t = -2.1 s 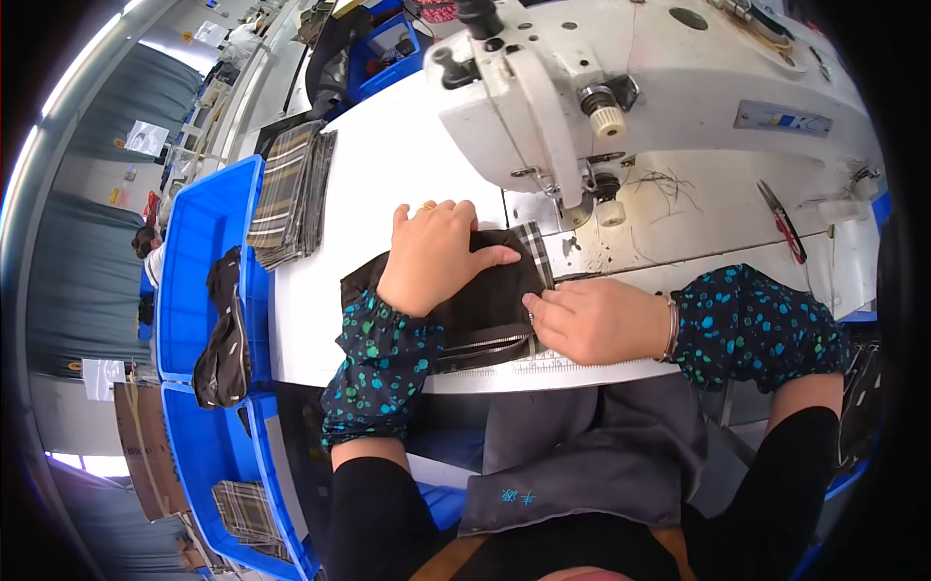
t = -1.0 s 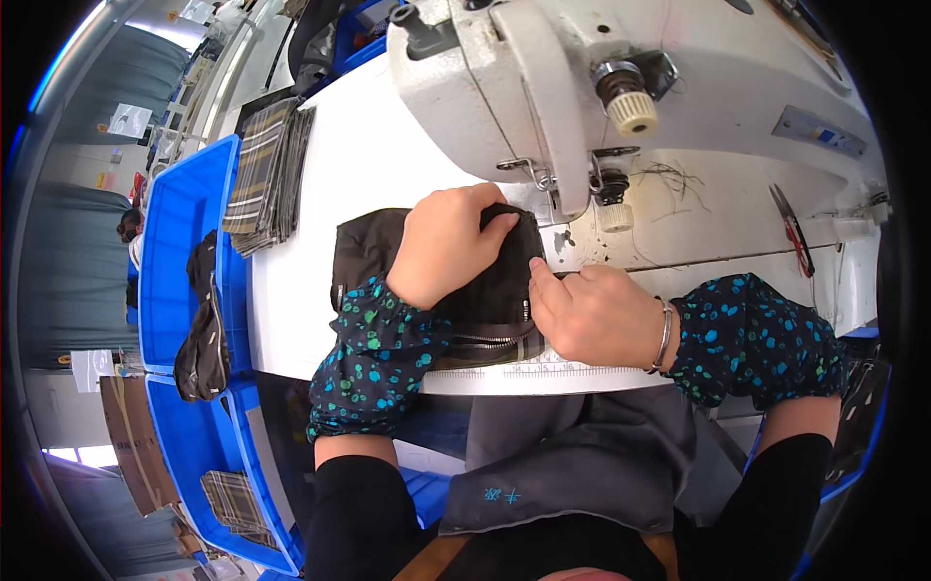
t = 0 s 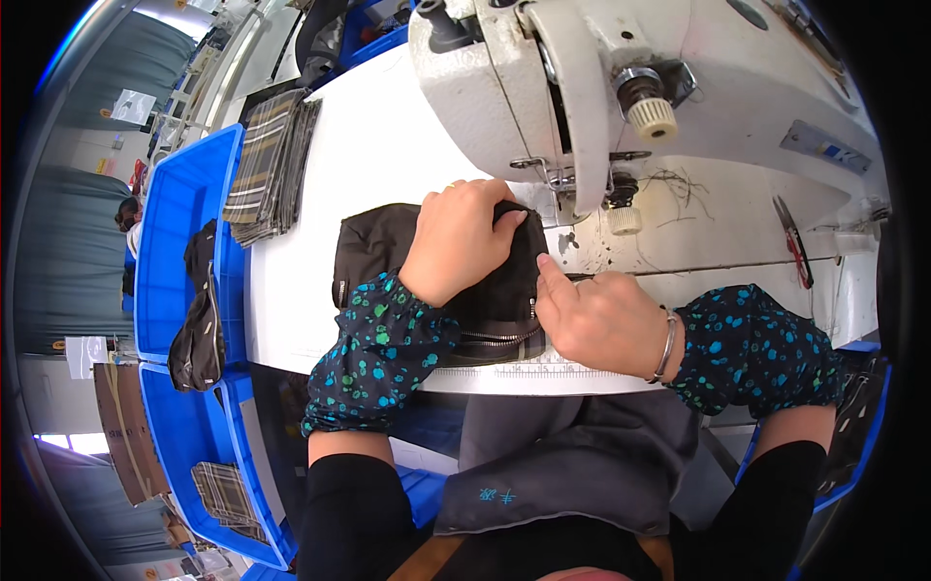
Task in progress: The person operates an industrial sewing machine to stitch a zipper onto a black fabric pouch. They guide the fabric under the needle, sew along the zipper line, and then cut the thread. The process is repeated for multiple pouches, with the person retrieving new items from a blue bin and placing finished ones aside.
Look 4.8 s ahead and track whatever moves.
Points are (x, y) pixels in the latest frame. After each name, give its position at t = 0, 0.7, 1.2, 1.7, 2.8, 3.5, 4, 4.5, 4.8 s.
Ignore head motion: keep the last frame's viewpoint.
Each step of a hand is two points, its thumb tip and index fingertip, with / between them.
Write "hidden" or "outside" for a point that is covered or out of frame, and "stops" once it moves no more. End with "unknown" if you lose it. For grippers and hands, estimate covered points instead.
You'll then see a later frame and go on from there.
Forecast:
black zippered fabric pouch with plaid panel: (441, 279) (457, 246) (454, 234) (461, 235) (456, 217) (453, 206) stops
left hand: (513, 218)/(503, 209) (543, 189)/(540, 171) (526, 182)/(514, 159) (540, 290)/(554, 262) (553, 242)/(557, 219) (548, 243)/(559, 217) (532, 255)/(546, 230) (527, 256)/(555, 226) (533, 254)/(556, 227)
right hand: (558, 309)/(567, 297) (574, 289)/(577, 270) (577, 272)/(573, 248) (577, 335)/(580, 310) (577, 293)/(578, 269) (574, 294)/(576, 272) (573, 288)/(578, 274) (568, 294)/(566, 267) (569, 295)/(565, 266)

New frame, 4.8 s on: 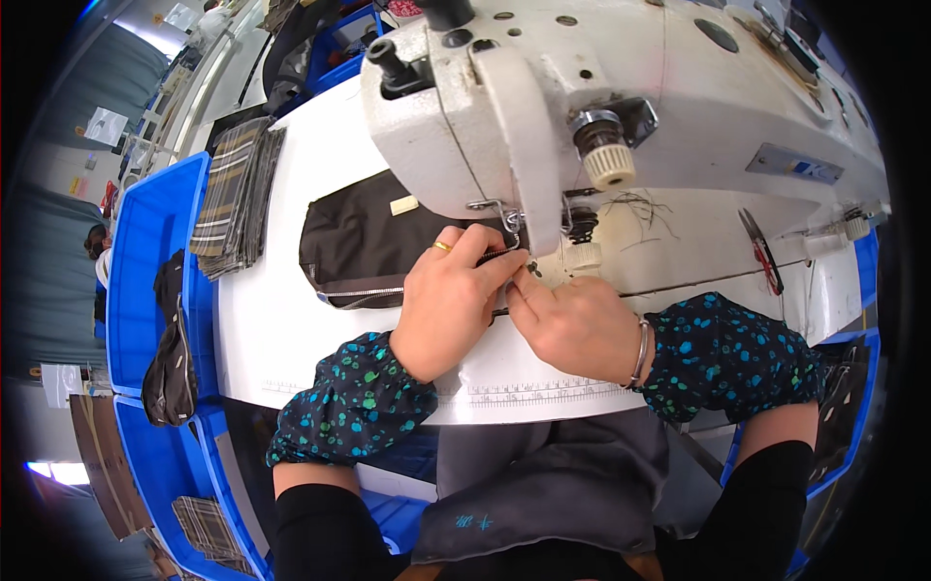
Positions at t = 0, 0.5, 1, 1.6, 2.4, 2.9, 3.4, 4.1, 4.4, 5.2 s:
black zippered fabric pouch with plaid panel: (412, 238) (409, 258) (406, 261) (412, 287) (429, 309) (433, 307) (433, 306) (451, 331) (449, 328) (445, 295)
left hand: (497, 283)/(519, 256) (501, 269)/(515, 235) (495, 286)/(512, 249) (481, 261)/(485, 242) (478, 275)/(485, 246) (487, 276)/(515, 246) (488, 269)/(516, 245) (493, 275)/(515, 255) (492, 324)/(511, 303) (490, 272)/(509, 250)
right hand: (534, 321)/(529, 293) (534, 299)/(537, 286) (529, 304)/(531, 290) (538, 291)/(544, 287) (538, 276)/(529, 251) (534, 274)/(535, 257) (530, 327)/(519, 299) (545, 337)/(548, 311) (551, 393)/(544, 357) (539, 336)/(538, 311)

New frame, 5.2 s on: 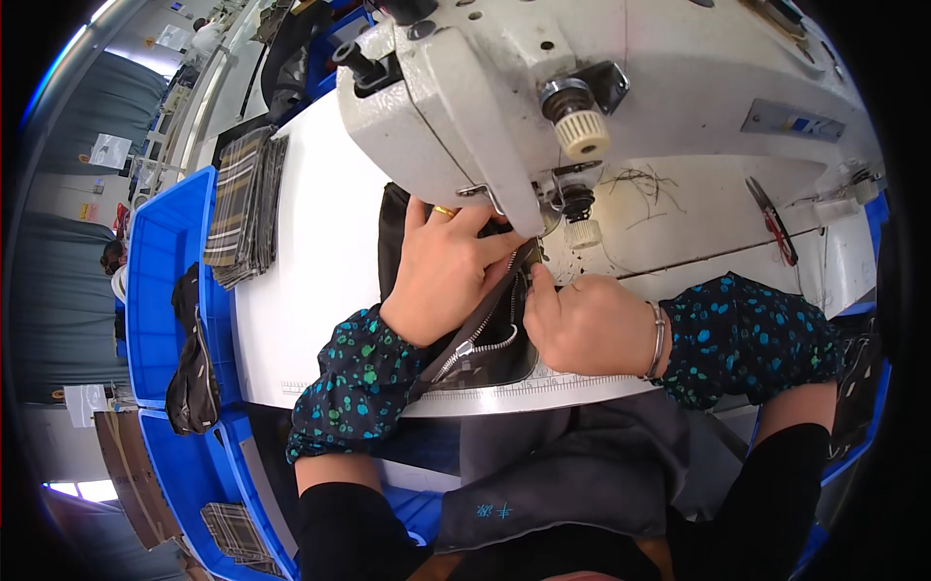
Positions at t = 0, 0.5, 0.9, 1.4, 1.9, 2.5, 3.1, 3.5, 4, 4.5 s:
black zippered fabric pouch with plaid panel: (455, 286) (462, 279) (454, 281) (451, 276) (456, 273) (459, 272) (463, 272) (461, 252) (449, 222) (442, 230)
left hand: (499, 260)/(516, 237) (482, 278)/(483, 254) (386, 191)/(377, 183) (504, 314)/(520, 282) (497, 321)/(505, 305) (494, 339)/(519, 320) (521, 348)/(531, 326) (526, 306)/(535, 288) (510, 256)/(520, 235) (488, 301)/(511, 265)
right hand: (553, 321)/(550, 296) (535, 293)/(535, 279) (548, 355)/(557, 346) (556, 327)/(556, 320) (547, 299)/(553, 294) (568, 355)/(562, 328) (567, 397)/(560, 363) (561, 362)/(561, 334) (549, 303)/(547, 282) (552, 317)/(545, 291)

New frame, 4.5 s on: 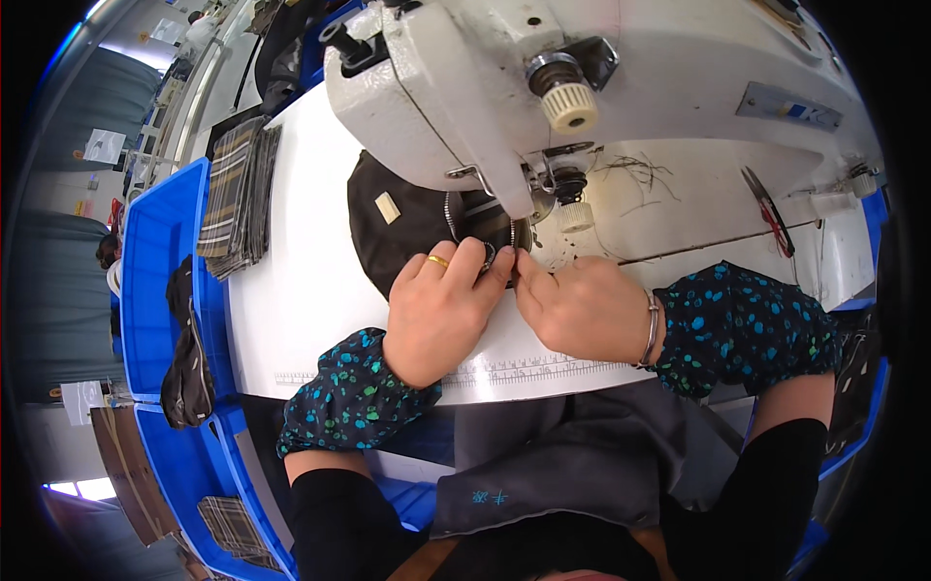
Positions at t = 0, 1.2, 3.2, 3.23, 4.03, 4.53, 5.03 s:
black zippered fabric pouch with plaid panel: (433, 218) (435, 209) (421, 250) (420, 251) (418, 247) (419, 249) (414, 234)
left hand: (480, 289)/(503, 253) (496, 266)/(519, 226) (501, 259)/(523, 230) (501, 260)/(523, 231) (491, 268)/(515, 229) (509, 266)/(525, 231) (500, 250)/(518, 217)
right hand: (544, 305)/(537, 280) (539, 289)/(532, 266) (535, 302)/(535, 280) (537, 303)/(537, 281) (541, 288)/(542, 266) (541, 301)/(547, 285) (539, 283)/(542, 266)

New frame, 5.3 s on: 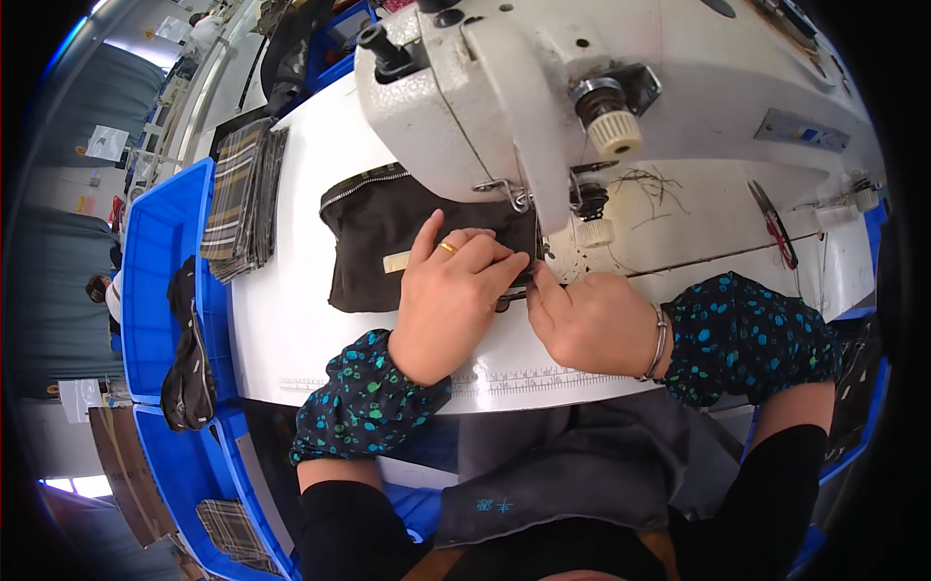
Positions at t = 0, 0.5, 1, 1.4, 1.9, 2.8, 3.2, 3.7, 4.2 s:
black zippered fabric pouch with plaid panel: (428, 240) (433, 241) (429, 233) (426, 235) (414, 223) (410, 268) (452, 305) (457, 311) (473, 315)
left hand: (496, 283)/(518, 258) (518, 278)/(530, 255) (505, 271)/(523, 241) (510, 270)/(527, 246) (505, 245)/(526, 218) (477, 250)/(507, 223) (500, 260)/(517, 231) (501, 277)/(521, 241) (532, 276)/(533, 239)
right hand: (556, 313)/(553, 289) (557, 313)/(548, 284) (556, 307)/(543, 268) (555, 309)/(543, 273) (552, 315)/(539, 282) (539, 308)/(533, 289) (538, 325)/(526, 303) (535, 344)/(532, 318) (561, 338)/(558, 314)

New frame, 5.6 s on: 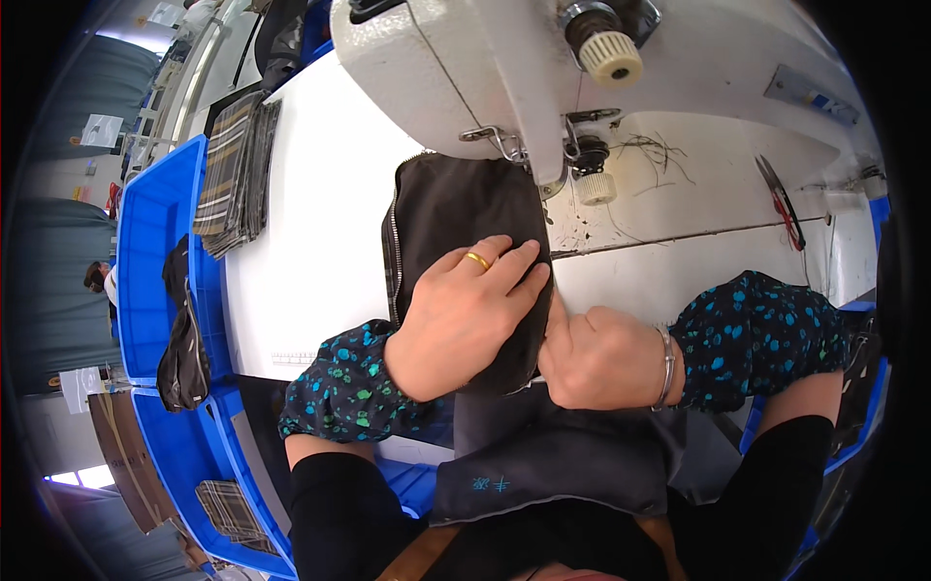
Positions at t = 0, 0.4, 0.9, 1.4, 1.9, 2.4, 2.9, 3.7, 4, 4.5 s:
black zippered fabric pouch with plaid panel: (468, 270) (459, 229) (458, 216) (460, 205) (454, 193) (457, 195) (461, 206) (449, 162) (430, 138) (406, 164)
left hand: (508, 305)/(533, 266) (503, 238)/(524, 206) (469, 231)/(507, 194) (491, 275)/(499, 216) (486, 266)/(499, 222) (493, 268)/(512, 249) (504, 294)/(518, 278) (496, 245)/(515, 218) (485, 199)/(505, 175) (454, 192)/(476, 166)
right hand: (564, 349)/(573, 328) (556, 290)/(562, 271) (534, 270)/(538, 259) (508, 291)/(520, 271) (520, 260)/(536, 240) (545, 275)/(544, 262) (554, 308)/(552, 286) (554, 246)/(560, 240) (557, 249)/(559, 232) (528, 239)/(533, 229)

